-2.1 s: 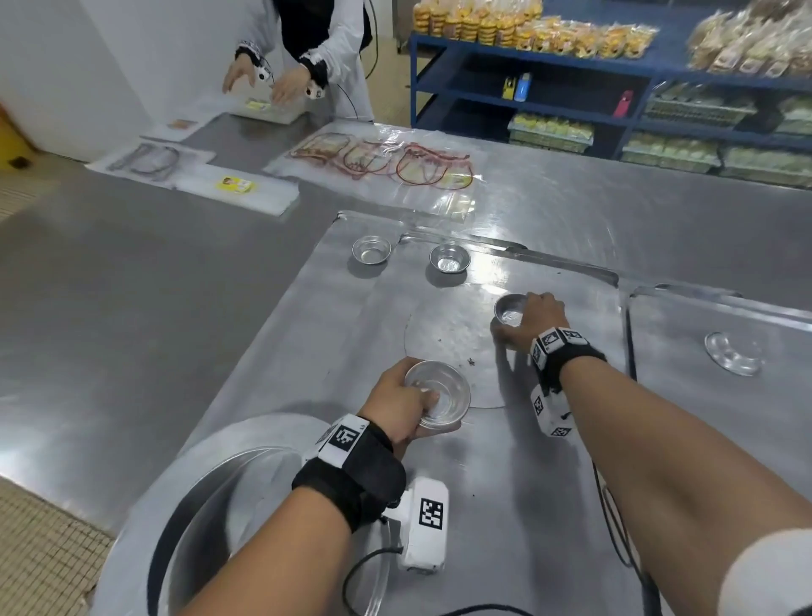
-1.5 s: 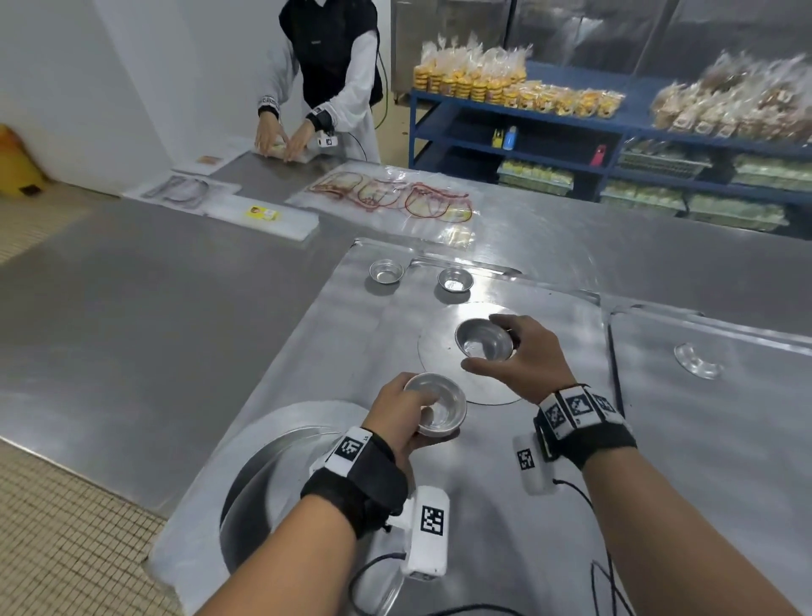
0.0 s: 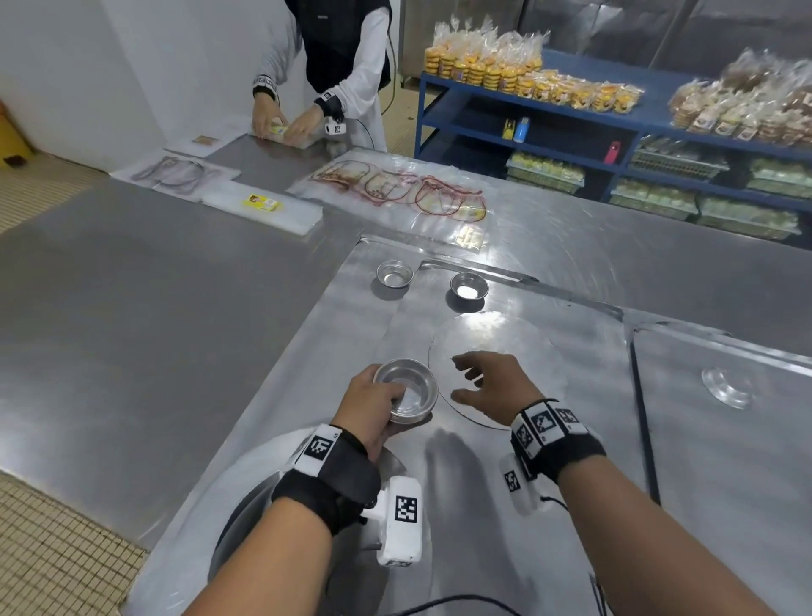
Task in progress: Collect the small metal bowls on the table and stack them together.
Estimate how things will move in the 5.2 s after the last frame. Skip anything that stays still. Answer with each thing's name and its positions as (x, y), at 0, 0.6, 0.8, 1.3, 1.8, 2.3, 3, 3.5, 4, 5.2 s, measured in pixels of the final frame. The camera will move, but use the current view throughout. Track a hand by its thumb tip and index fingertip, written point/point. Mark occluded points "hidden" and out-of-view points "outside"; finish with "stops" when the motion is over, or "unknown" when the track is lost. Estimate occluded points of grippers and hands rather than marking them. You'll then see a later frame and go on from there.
stack of small metal bowls: (407, 390) (400, 355) (400, 358) (388, 368) (386, 407) (372, 415) (335, 362) (328, 354) (341, 364) (489, 495)
small metal bowl: (468, 288) (462, 273) (460, 271) (441, 297) (411, 366) (371, 411) hidden hidden hidden hidden
small metal bowl: (395, 274) (395, 274) (395, 274) (395, 274) (395, 274) (395, 274) (395, 274) (387, 271) (380, 293) (495, 489)
left hand: (401, 399)/(410, 378) (393, 361)/(402, 344) (394, 363)/(403, 346) (381, 375)/(390, 357) (396, 347)/(405, 372) (366, 410)/(379, 398) (332, 363)/(339, 351) (323, 358)/(329, 343) (334, 369)/(344, 353) (483, 499)/(503, 481)
right hand: (452, 399)/(454, 363) (442, 288)/(476, 282) (438, 273)/(469, 275) (428, 316)/(448, 292) (398, 404)/(407, 348) (354, 469)/(356, 397) (387, 324)/(395, 308) (371, 285)/(383, 287) (359, 314)/(384, 282) (456, 571)/(482, 466)

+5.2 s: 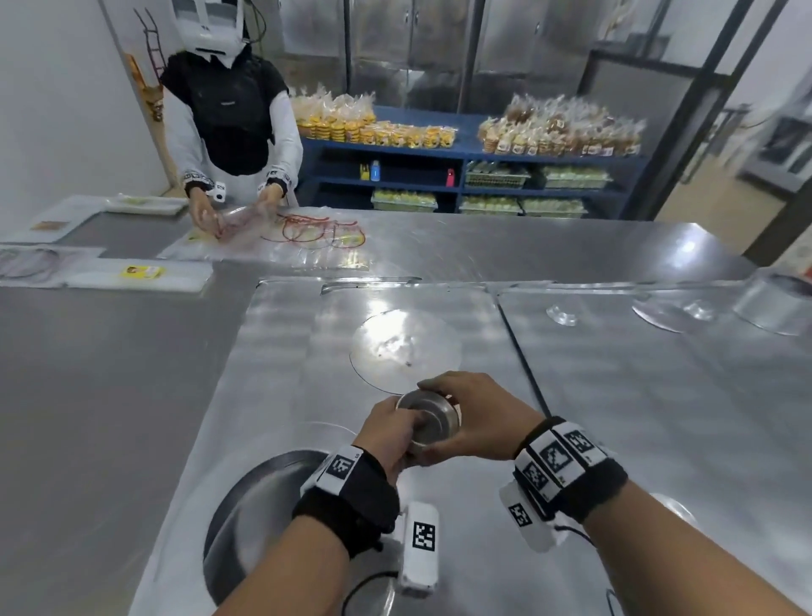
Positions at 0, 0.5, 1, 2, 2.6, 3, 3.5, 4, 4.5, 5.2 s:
stack of small metal bowls: (426, 420) (514, 398) (547, 375) (607, 431) (700, 517) (718, 511) (741, 472) (733, 400) (719, 375) (745, 410)
small metal bowl: (561, 315) (561, 315) (566, 311) (625, 344) (723, 477) (719, 499) hidden hidden hidden hidden
small metal bowl: (698, 310) (698, 310) (698, 310) (698, 310) (698, 310) (698, 310) (698, 310) (698, 310) (696, 310) (739, 328)
left hand: (423, 425)/(433, 407) (515, 401)/(514, 389) (546, 378)/(549, 370) (614, 413)/(603, 415) (704, 467)/(697, 474) (715, 514)/(713, 499) (735, 474)/(736, 460) (729, 400)/(726, 391) (719, 372)/(712, 368) (743, 409)/(739, 403)
right hand: (415, 461)/(414, 395) (561, 372)/(561, 354) (566, 315)/(574, 311) (617, 362)/(630, 323) (734, 519)/(751, 459) (767, 554)/(772, 501) (770, 488)/(746, 459) (754, 375)/(746, 366) (709, 320)/(706, 312) (746, 339)/(754, 315)

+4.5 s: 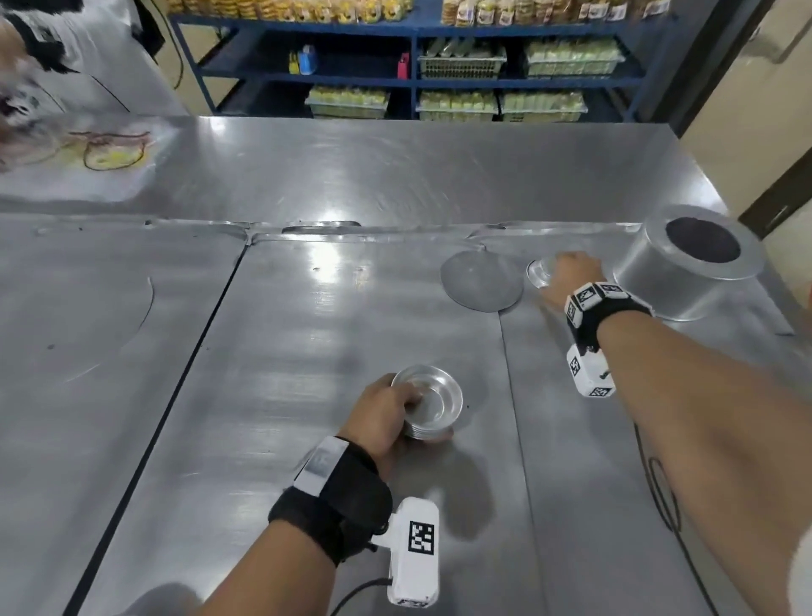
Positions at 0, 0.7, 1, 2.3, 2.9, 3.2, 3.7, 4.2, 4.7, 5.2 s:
stack of small metal bowls: (429, 401) (415, 452) (392, 476) (238, 549) (82, 578) (68, 613) (103, 579) (233, 457) (321, 325) (365, 226)
small metal bowl: (542, 272) (552, 313) (506, 389) outside hidden hidden hidden hidden hidden hidden
stack of small metal bowls: outside outside outside hidden outside outside outside (301, 482) (391, 314) (415, 215)
left hand: (420, 399)/(431, 387) (401, 474)/(407, 460) (350, 540)/(364, 519) outside outside outside outside (170, 536)/(165, 508) (292, 347)/(282, 334) (348, 226)/(342, 222)
right hand: (543, 292)/(551, 277) (539, 335)/(574, 295) (478, 423)/(518, 362) outside outside outside outside (323, 486)/(324, 480) (406, 325)/(408, 322) (420, 224)/(428, 225)

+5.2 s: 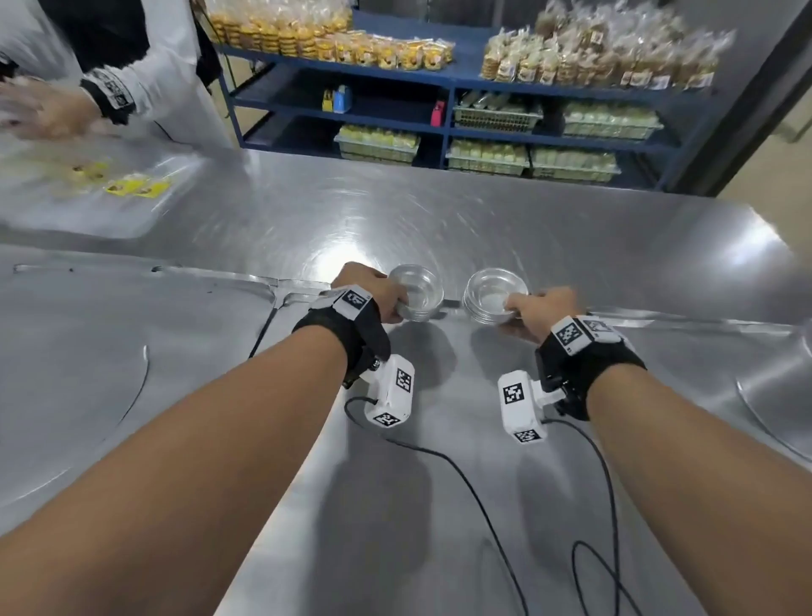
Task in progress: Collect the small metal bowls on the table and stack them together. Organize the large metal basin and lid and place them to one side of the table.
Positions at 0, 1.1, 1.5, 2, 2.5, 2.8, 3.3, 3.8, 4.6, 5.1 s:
stack of small metal bowls: (415, 292) (437, 269) stops
stack of small metal bowls: (495, 296) (487, 273) (475, 278) stops
left hand: (412, 306)/(403, 299) (436, 276)/(415, 284) (359, 315)/(337, 313) outside outside unknown
right hand: (499, 308)/(509, 309) (488, 281)/(510, 287) (422, 320)/(441, 313) outside outside outside outside unknown

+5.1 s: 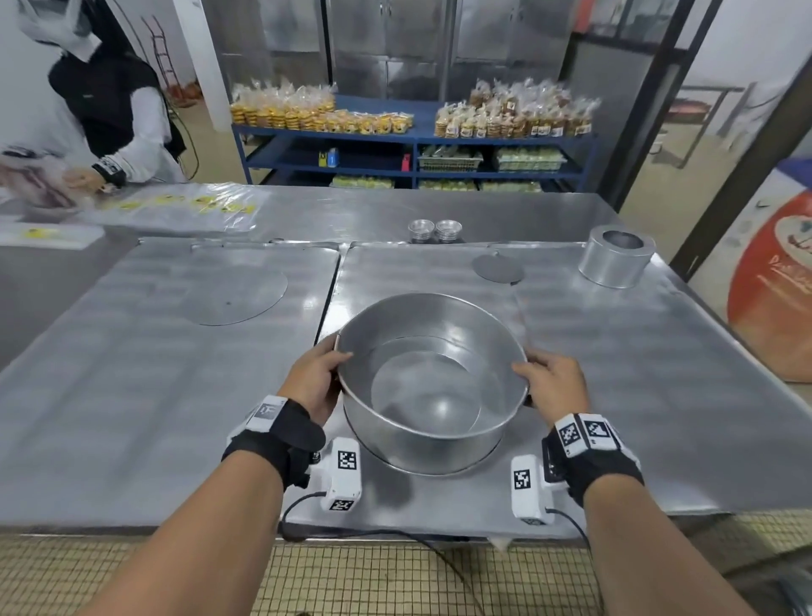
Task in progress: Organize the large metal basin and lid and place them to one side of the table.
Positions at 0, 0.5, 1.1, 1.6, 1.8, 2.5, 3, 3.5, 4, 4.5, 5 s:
large metal basin: (431, 378) (446, 414) (447, 437) stops
large flat round metal lid: (232, 293) (232, 293) (232, 293) (232, 293) (232, 293) (240, 298) (239, 289) (256, 238) (375, 262) (452, 347) (455, 385)
left hand: (348, 360)/(361, 336) (368, 401)/(380, 368) (354, 360)/(360, 358) (248, 291)/(244, 293) (218, 289)/(208, 290) (220, 302)/(190, 299) (215, 293)/(174, 283) (233, 253)/(181, 227) (338, 257)/(291, 228) (409, 326)/(378, 299) (408, 372)/(393, 329)
right hand: (514, 368)/(506, 352) (533, 413)/(521, 390) (486, 360)/(508, 361) (325, 274)/(340, 277) (279, 273)/(293, 276) (251, 290)/(290, 279) (253, 283)/(294, 275) (287, 243)/(326, 223) (406, 272)/(442, 231) (506, 340)/(531, 319) (517, 379)/(524, 364)

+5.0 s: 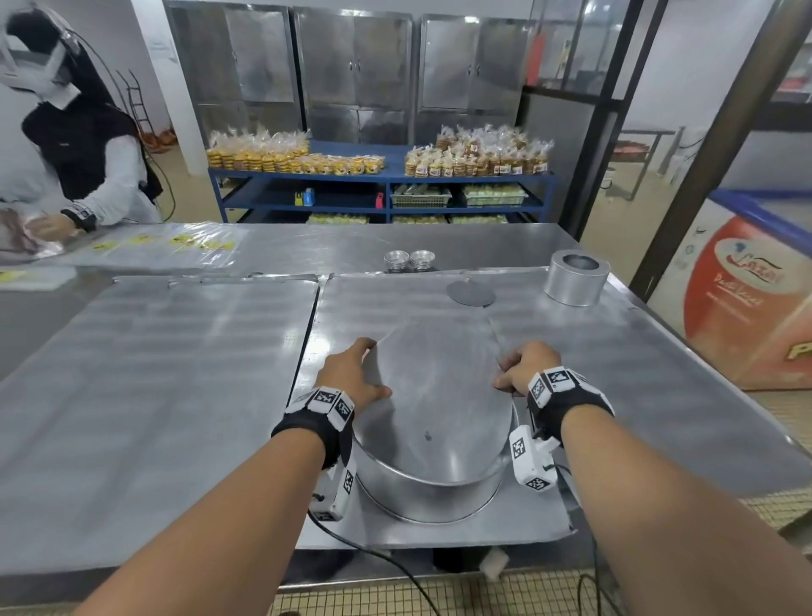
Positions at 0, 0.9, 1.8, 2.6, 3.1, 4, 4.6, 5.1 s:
large metal basin: (431, 457) (429, 436) (448, 306) (495, 236) (479, 217) (477, 235) stops
large flat round metal lid: (435, 400) (429, 438) (444, 301) (503, 237) (482, 220) (479, 236) (491, 238) (491, 238)
left hand: (390, 389)/(374, 350) (345, 394)/(346, 399) (379, 291)/(389, 290) (479, 263)/(475, 261) (462, 234)/(455, 237) (464, 239)/(459, 243) (554, 247)/(542, 250) (567, 261)/(560, 258)
right hand: (493, 391)/(498, 376) (502, 420)/(504, 410) (490, 338)/(491, 333) (535, 262)/(534, 251) (506, 238)/(504, 235) (494, 242)/(498, 246) (565, 247)/(575, 248) (602, 265)/(606, 264)

